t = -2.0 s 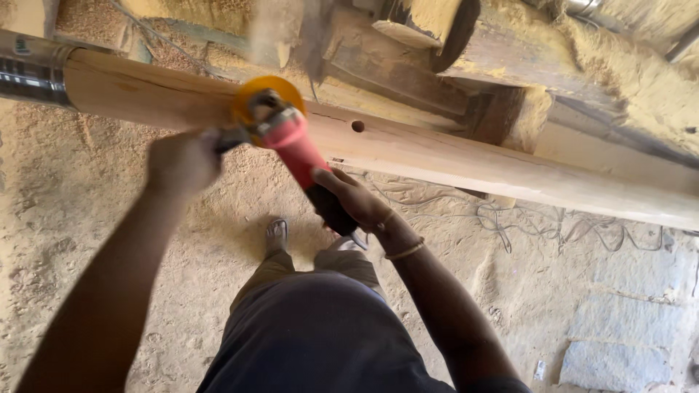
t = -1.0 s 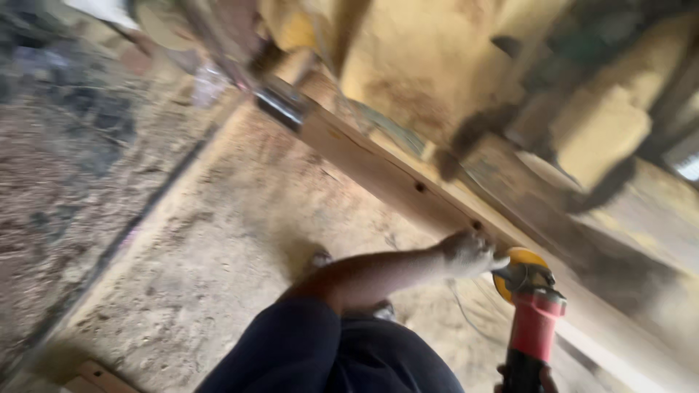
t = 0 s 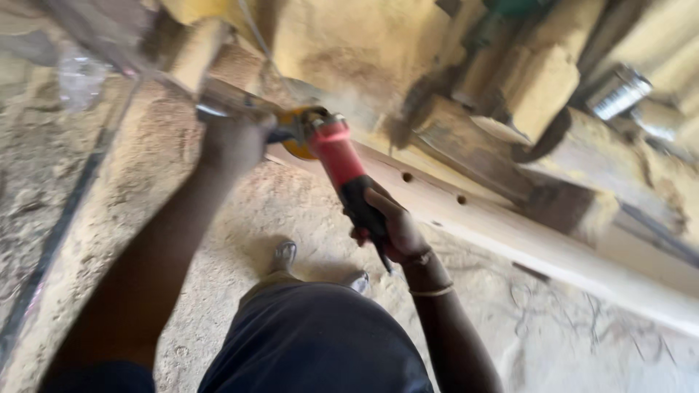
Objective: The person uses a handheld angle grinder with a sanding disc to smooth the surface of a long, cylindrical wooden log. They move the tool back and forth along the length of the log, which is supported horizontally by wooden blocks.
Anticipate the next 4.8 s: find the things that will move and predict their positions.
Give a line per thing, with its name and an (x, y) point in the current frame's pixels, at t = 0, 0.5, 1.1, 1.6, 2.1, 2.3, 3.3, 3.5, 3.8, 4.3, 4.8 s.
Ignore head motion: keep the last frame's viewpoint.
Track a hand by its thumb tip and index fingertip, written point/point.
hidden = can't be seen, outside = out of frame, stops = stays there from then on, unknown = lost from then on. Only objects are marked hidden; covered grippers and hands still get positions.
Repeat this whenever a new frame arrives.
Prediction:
red and black angle grinder with yellow sanding disc: (339, 159) (471, 262) (352, 172) (417, 219) (414, 244) (361, 209) (373, 234) (319, 188) (367, 206) (438, 257) (314, 162)
left hand: (271, 125)/(269, 127) (435, 197)/(423, 201) (288, 134)/(282, 142) (372, 164)/(360, 169) (375, 191)/(367, 203) (304, 170)/(306, 167) (319, 197)/(321, 197) (254, 169)/(246, 171) (306, 162)/(314, 163) (395, 196)/(402, 195) (235, 134)/(238, 119)
right hand: (372, 191)/(351, 185) (480, 308)/(451, 296) (378, 208)/(360, 201) (434, 263)/(406, 263) (396, 279)/(401, 272) (355, 249)/(363, 236) (360, 271)/(371, 248) (328, 235)/(337, 214) (384, 252)/(374, 238) (446, 292)/(419, 286) (342, 196)/(324, 192)

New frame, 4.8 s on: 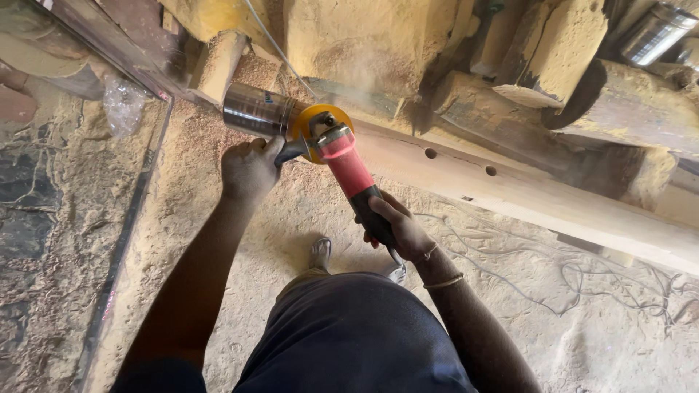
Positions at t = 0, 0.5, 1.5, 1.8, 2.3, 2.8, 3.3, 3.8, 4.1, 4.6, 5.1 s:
red and black angle grinder with yellow sanding disc: (348, 169) (351, 208) (508, 278) (420, 232) (365, 185) (553, 275) (554, 270) (369, 177) (457, 227) (603, 300) (412, 211)
left hand: (277, 153)/(279, 139) (292, 192)/(294, 183) (481, 229)/(480, 226) (364, 215)/(368, 214) (302, 179)/(299, 182) (504, 217)/(505, 210) (510, 212)/(509, 219) (307, 180)/(302, 189) (396, 209)/(388, 208) (572, 238)/(564, 240) (352, 199)/(352, 202)
right hand: (376, 198)/(360, 197) (362, 250)/(372, 223) (497, 293)/(477, 298) (432, 265)/(431, 249) (393, 210)/(389, 199) (559, 311)/(545, 296) (557, 302)/(542, 293) (407, 196)/(397, 204) (485, 257)/(475, 247) (604, 321)/(564, 321) (433, 235)/(431, 229)

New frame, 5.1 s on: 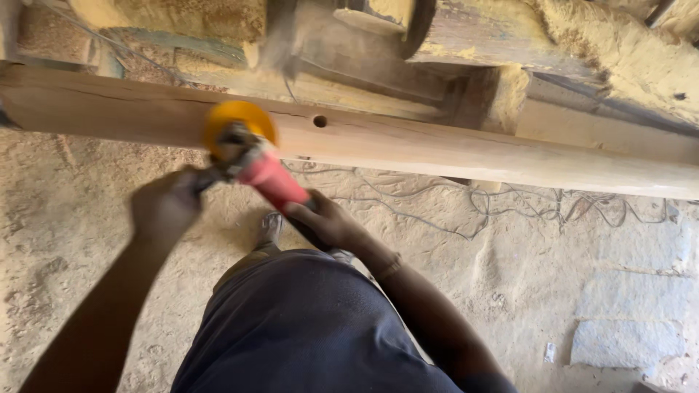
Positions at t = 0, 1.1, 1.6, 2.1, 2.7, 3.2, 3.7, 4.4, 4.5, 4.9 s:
red and black angle grinder with yellow sanding disc: (272, 180) (421, 236) (245, 162) (224, 115) (470, 211) (290, 177) (219, 122) (412, 218) (375, 199) (150, 108)
left hand: (198, 177)/(200, 180) (389, 185)/(385, 190) (166, 166)/(168, 165) (133, 111)/(131, 107) (432, 156)/(427, 159) (216, 166)/(217, 162) (133, 115)/(124, 123) (373, 156)/(368, 162) (324, 148)/(317, 160) (59, 125)/(52, 114)
right hand: (289, 207)/(302, 196) (413, 252)/(393, 257) (272, 202)/(275, 178) (249, 149)/(246, 146) (472, 240)/(447, 244) (310, 214)/(310, 202) (249, 158)/(245, 156) (415, 238)/(393, 245) (383, 223)/(371, 229) (167, 123)/(185, 153)

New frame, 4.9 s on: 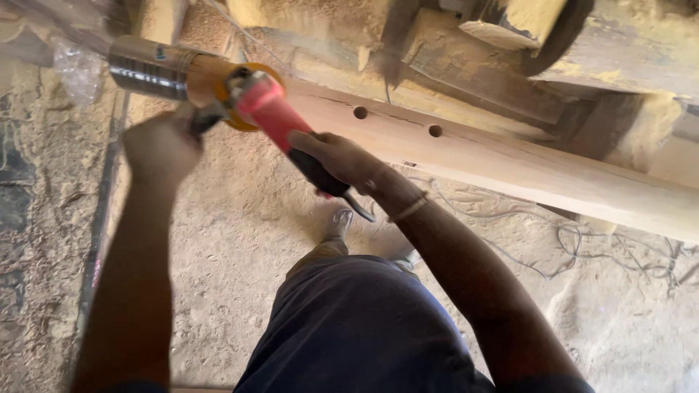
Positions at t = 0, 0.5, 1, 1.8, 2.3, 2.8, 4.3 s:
red and black angle grinder with yellow sanding disc: (276, 118) (405, 144) (559, 254) (275, 139) (415, 234) (555, 280) (636, 315)
left hand: (202, 127)/(198, 117) (330, 117)/(335, 111) (522, 183)/(510, 187) (202, 134)/(195, 141) (356, 184)/(352, 185) (524, 208)/(513, 215) (600, 252)/(596, 254)
right hand: (296, 135)/(300, 162) (431, 166)/(405, 188) (566, 288)/(522, 286) (304, 171)/(303, 168) (427, 267)/(426, 242) (552, 301)/(520, 296) (640, 328)/(608, 325)

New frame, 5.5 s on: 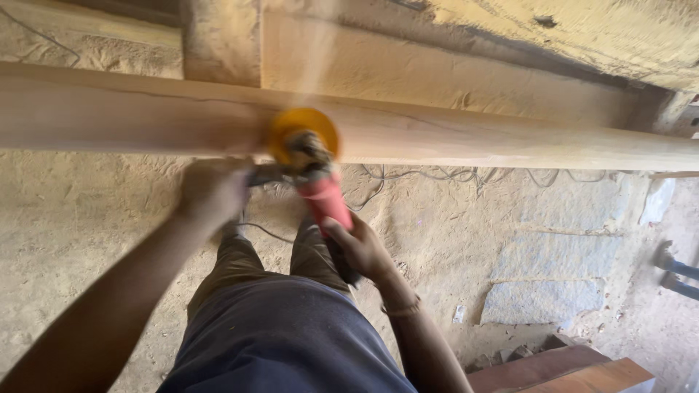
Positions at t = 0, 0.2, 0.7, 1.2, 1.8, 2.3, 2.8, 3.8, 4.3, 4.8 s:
red and black angle grinder with yellow sanding disc: (325, 201) (421, 211) (390, 188) (31, 90) (468, 197) (231, 178) (210, 209) (436, 211) (322, 203) (89, 154)
left hand: (246, 165)/(249, 168) (376, 158)/(370, 163) (324, 151)/(324, 156) outside (417, 144)/(412, 143) (145, 187)/(143, 174) (140, 218)/(137, 217) (415, 162)/(407, 170) (254, 169)/(262, 167) (3, 181)/outside
right hand: (328, 220)/(334, 216) (427, 228)/(408, 238) (399, 203)/(384, 219) (39, 109)/(76, 142) (478, 221)/(443, 223) (258, 213)/(266, 186) (243, 249)/(254, 208) (431, 226)/(405, 231) (320, 221)/(325, 211) (115, 195)/(158, 182)

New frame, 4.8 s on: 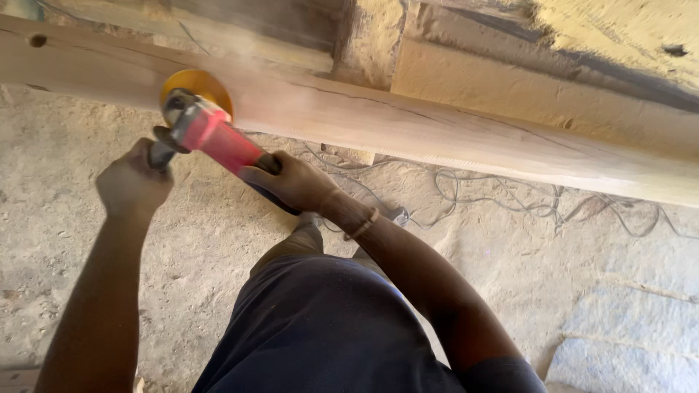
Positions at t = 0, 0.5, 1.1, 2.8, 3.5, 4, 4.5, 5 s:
red and black angle grinder with yellow sanding disc: (226, 144) (384, 208) (431, 207) (357, 125) (222, 50) (501, 168) (519, 188) (349, 174)
left hand: (164, 157)/(156, 158) (327, 169)/(325, 172) (390, 151)/(392, 150) (293, 92)/(290, 100) (143, 51)/(142, 56) (449, 104)/(450, 106) (479, 124)/(464, 130) (287, 167)/(280, 174)
right hand: (246, 175)/(270, 173) (393, 232)/(395, 224) (426, 227)/(418, 227) (380, 155)/(368, 148) (242, 70)/(238, 64) (519, 208)/(487, 207) (539, 227)/(517, 213) (381, 217)/(385, 187)

